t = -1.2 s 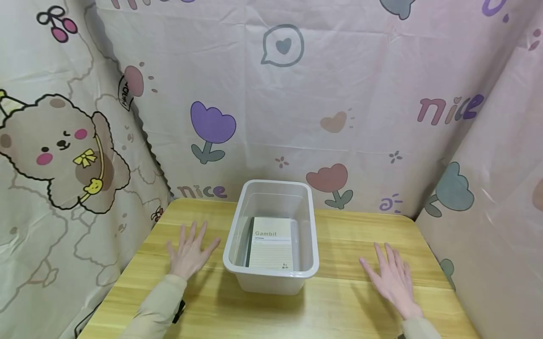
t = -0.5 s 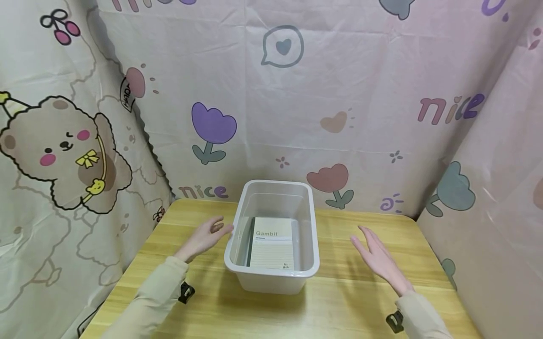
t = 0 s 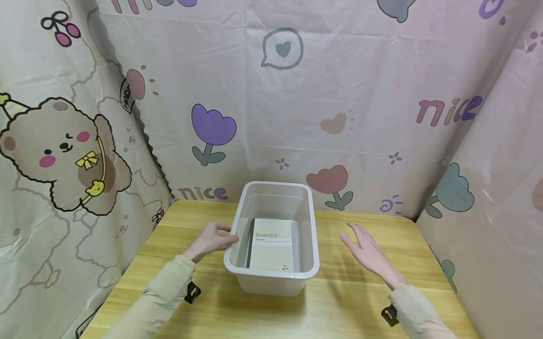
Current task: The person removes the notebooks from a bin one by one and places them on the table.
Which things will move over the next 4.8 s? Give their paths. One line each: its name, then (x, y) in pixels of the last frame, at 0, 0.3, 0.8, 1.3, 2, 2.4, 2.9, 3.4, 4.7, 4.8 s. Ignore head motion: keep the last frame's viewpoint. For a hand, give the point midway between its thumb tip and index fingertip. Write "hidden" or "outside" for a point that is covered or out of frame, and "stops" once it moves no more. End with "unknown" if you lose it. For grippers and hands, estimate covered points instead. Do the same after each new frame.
white plastic bin: (272, 236) (273, 237) (269, 243) (267, 248) (265, 254) stops
cream notebook with dark spine: (271, 244) (271, 244) (271, 244) (271, 244) (271, 244) (271, 244) (271, 244) (271, 244) (255, 262) (254, 262)
left hand: (228, 237) (229, 242) (223, 249) (219, 255) (215, 260) stops
right hand: (343, 228) (336, 225) (320, 216) (293, 206) (255, 208) (249, 219) (250, 232) (245, 241) stops

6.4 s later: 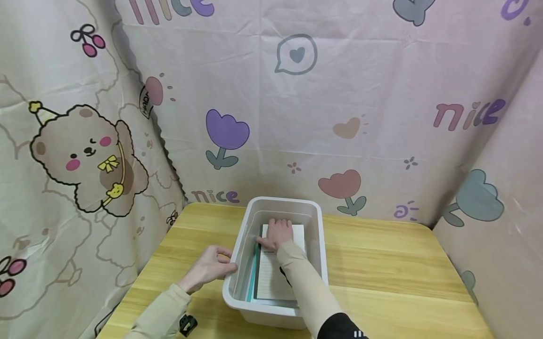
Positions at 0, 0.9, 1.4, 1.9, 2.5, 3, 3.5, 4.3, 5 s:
white plastic bin: (277, 262) (270, 262) (269, 263) (267, 263) stops
cream notebook with dark spine: (279, 262) (276, 241) (282, 226) (309, 214) (349, 231) (348, 257) (351, 260) (347, 263) (349, 265)
left hand: (228, 266) (221, 267) (220, 267) (217, 268) stops
right hand: (259, 236) (249, 214) (254, 195) (282, 181) (323, 199) (324, 228) (327, 235) (325, 230) (325, 215)

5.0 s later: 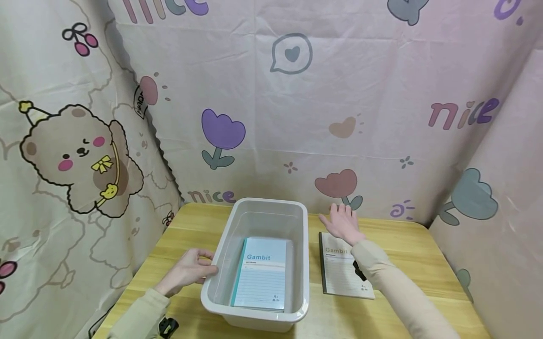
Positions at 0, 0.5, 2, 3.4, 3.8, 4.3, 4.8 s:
right hand: (321, 215) (298, 205) (248, 222) (243, 255) (247, 251) stops

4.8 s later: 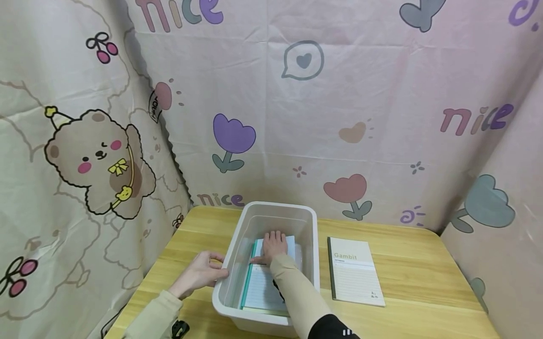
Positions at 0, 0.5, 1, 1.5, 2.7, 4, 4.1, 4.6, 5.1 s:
light blue notebook: (269, 272) (268, 272) (273, 270) (274, 267) (280, 246) (360, 220) (371, 225) (405, 255) (417, 267)
right hand: (253, 254) (251, 255) (253, 247) (251, 244) (253, 218) (326, 189) (337, 194) (374, 224) (389, 239)

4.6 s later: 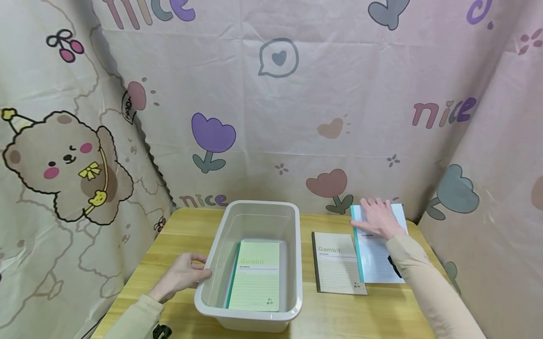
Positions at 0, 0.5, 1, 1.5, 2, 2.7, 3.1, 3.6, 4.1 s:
light blue notebook: (382, 244) (394, 255) (383, 262) stops
right hand: (354, 217) (369, 230) (366, 227) (351, 218) (308, 213) (253, 213) (238, 224) (234, 241) (235, 253)

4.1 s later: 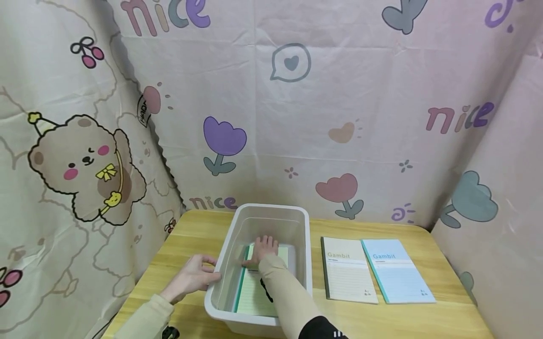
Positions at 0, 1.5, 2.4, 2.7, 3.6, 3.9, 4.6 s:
light green notebook: (261, 280) (261, 277) (268, 268) (271, 260) (279, 222) (309, 218) (360, 268)
right hand: (244, 256) (245, 254) (246, 246) (244, 235) (250, 191) (281, 185) (333, 235)

